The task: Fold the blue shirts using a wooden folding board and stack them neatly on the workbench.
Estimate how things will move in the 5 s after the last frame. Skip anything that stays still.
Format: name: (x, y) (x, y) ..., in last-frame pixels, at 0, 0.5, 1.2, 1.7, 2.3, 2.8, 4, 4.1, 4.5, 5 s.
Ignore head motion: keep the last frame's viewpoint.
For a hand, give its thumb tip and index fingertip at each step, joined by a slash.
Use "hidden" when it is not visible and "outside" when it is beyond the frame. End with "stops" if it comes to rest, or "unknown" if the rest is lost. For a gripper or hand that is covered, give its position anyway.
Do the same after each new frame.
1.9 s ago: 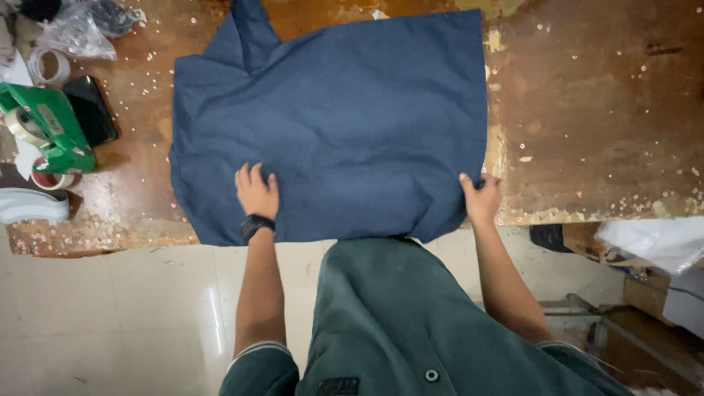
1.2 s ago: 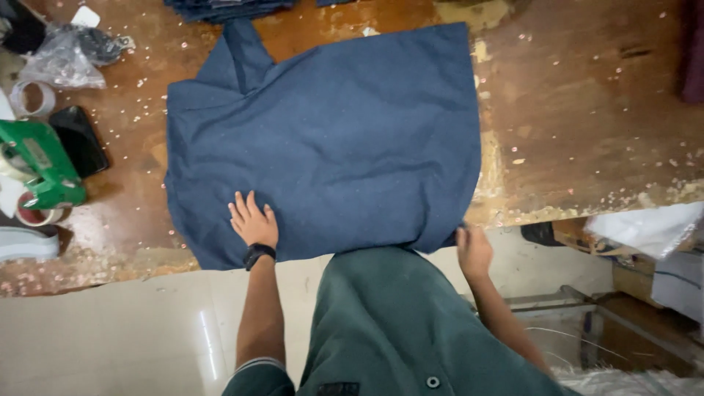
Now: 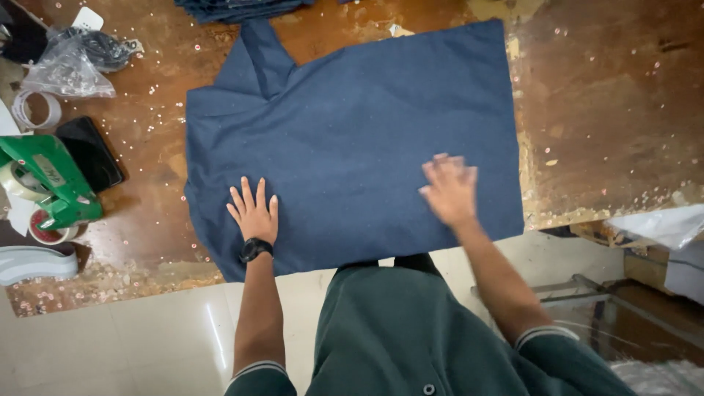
left hand: (274, 198)/(262, 180) (268, 197)/(254, 181) (270, 195)/(257, 179) (396, 182)/(396, 162) (412, 184)/(411, 163) (447, 166)/(431, 159) (456, 171)/(455, 157) (454, 165)/(452, 160) (448, 160)/(444, 158) (451, 168)/(454, 164)
right hand: (424, 186)/(427, 162) (474, 156)/(501, 141) (445, 173)/(454, 152) (426, 185)/(429, 161) (462, 186)/(464, 162) (438, 185)/(443, 184) (479, 157)/(482, 155) (482, 157)/(482, 149) (463, 173)/(470, 165) (476, 163)/(484, 154)

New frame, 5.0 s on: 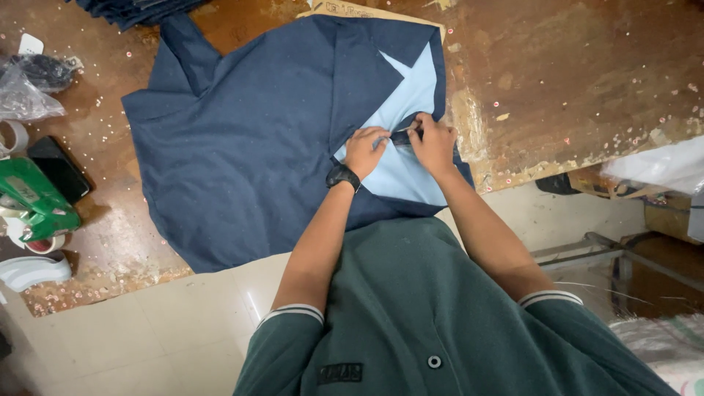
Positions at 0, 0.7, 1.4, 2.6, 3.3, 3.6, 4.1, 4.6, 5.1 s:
navy blue shirt with light blue lining: (294, 141) (293, 141) (292, 140) (290, 140) (294, 141) (295, 140) (280, 145) (278, 146) (278, 150)
left hand: (385, 142)/(389, 136) (388, 145)/(384, 142) (387, 143)/(386, 141) (399, 139)/(387, 142) (392, 142)/(382, 134) (400, 139)/(398, 123) (337, 178)/(336, 172) (361, 150)/(358, 150) (363, 154)/(365, 151)
right hand: (411, 132)/(418, 122) (401, 136)/(399, 136) (399, 137)/(399, 135) (395, 165)/(382, 148) (382, 147)/(391, 152) (390, 158)/(391, 155) (356, 176)/(357, 175) (371, 164)/(370, 164) (378, 163)/(380, 162)

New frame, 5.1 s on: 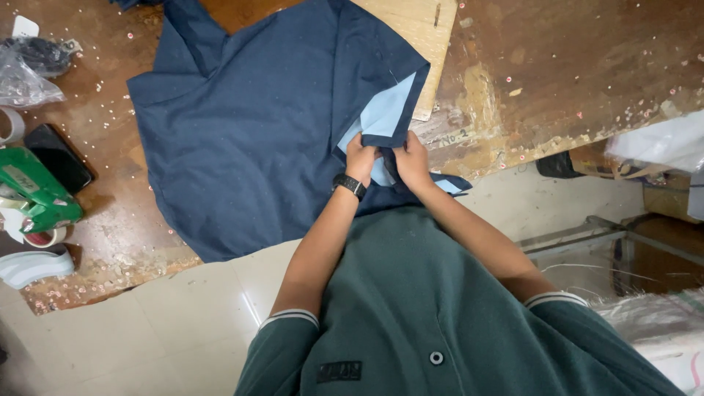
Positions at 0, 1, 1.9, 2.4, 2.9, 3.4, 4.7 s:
navy blue shirt with light blue lining: (292, 130) (299, 129) (298, 126) (297, 126) (298, 120) (298, 124) (308, 123)
left hand: (380, 132)/(381, 130) (383, 139)/(375, 127) (390, 135)/(382, 121) (390, 133)/(382, 118) (356, 117)/(359, 109) (307, 149)/(300, 137) (306, 149)/(290, 132)
right hand: (395, 141)/(396, 140) (402, 136)/(401, 131) (395, 139)/(400, 138) (397, 131)/(402, 134) (409, 152)/(416, 133) (433, 116)/(454, 126) (414, 156)/(418, 154)

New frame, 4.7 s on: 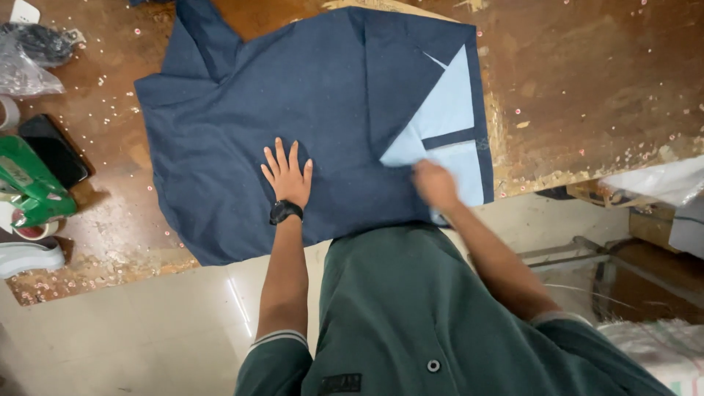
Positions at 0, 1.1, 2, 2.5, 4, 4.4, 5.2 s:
navy blue shirt with light blue lining: (313, 134) (309, 133) (306, 131) (305, 130) (307, 150) (285, 161) (285, 136)
wooden folding board: (396, 7) (396, 7) (396, 7) (396, 7) outside (417, 155) (430, 178)
left hand: (310, 161)/(295, 143) (304, 153)/(293, 139) (302, 155)/(292, 141) (300, 151)/(290, 138) (380, 149)/(377, 130) (238, 198)/(224, 188) (191, 208)/(178, 195)
right hand: (416, 175)/(421, 174) (437, 54)/(442, 47) (442, 33)/(452, 27) outside/(456, 4) outside (394, 86)/(401, 93) (383, 100)/(400, 88)

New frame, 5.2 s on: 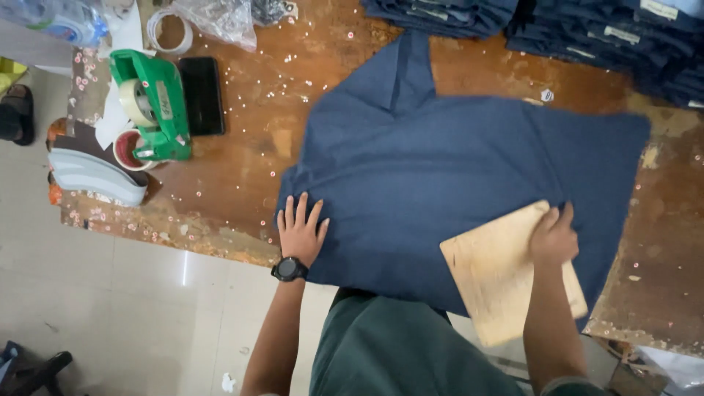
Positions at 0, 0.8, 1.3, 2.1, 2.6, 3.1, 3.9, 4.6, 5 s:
navy blue shirt with light blue lining: (456, 198) (461, 192) (458, 201) (423, 196) (442, 198) (454, 222) (478, 203) (482, 173) (484, 156)
wooden folding board: (512, 273) (530, 276) (529, 266) (325, 188) (332, 186) (323, 163) stops
left hand: (327, 219)/(321, 201) (344, 165)/(334, 143) (332, 237)/(327, 214) (251, 221)/(249, 208) (261, 213)/(254, 203) (303, 270)/(288, 253) (314, 177)/(304, 161) (403, 213)/(409, 191) (379, 154)/(378, 135)
right hand: (557, 209)/(571, 203) (568, 213)/(582, 208) (563, 197)/(567, 204) (291, 136)/(285, 121) (532, 305)/(549, 303) (499, 307)/(480, 286) (617, 273)/(612, 269) (524, 251)/(541, 236) (599, 190)/(623, 175)

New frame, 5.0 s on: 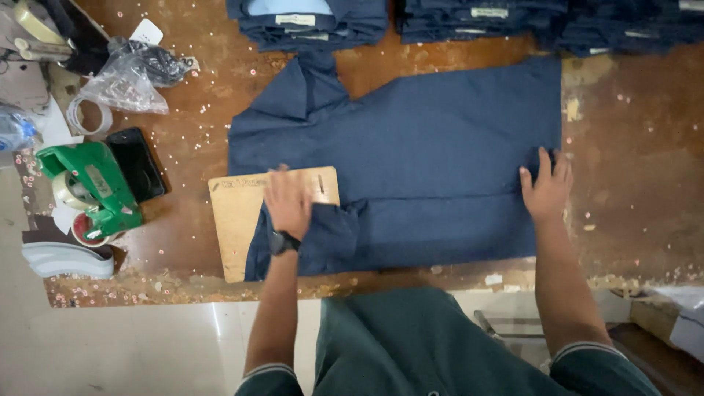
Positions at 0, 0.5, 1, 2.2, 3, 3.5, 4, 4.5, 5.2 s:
navy blue shirt with light blue lining: (396, 171) (396, 165) (400, 220) (393, 230) (411, 227) (407, 225) (407, 237) stops
left hand: (306, 189)/(300, 173) (248, 121)/(250, 124) (267, 244)/(251, 222) (264, 241)/(266, 249) (394, 240)/(381, 230) (534, 246)/(539, 233) (529, 252)/(534, 245) (544, 262)/(536, 254) (537, 265)/(544, 244)
right hand: (523, 169)/(541, 150) (512, 93)/(510, 85) (536, 233)/(532, 221) (359, 228)/(358, 216) (595, 200)/(614, 199) (532, 194)/(532, 173) (521, 180)/(525, 166) (528, 193)/(530, 179) (537, 188)/(527, 170)

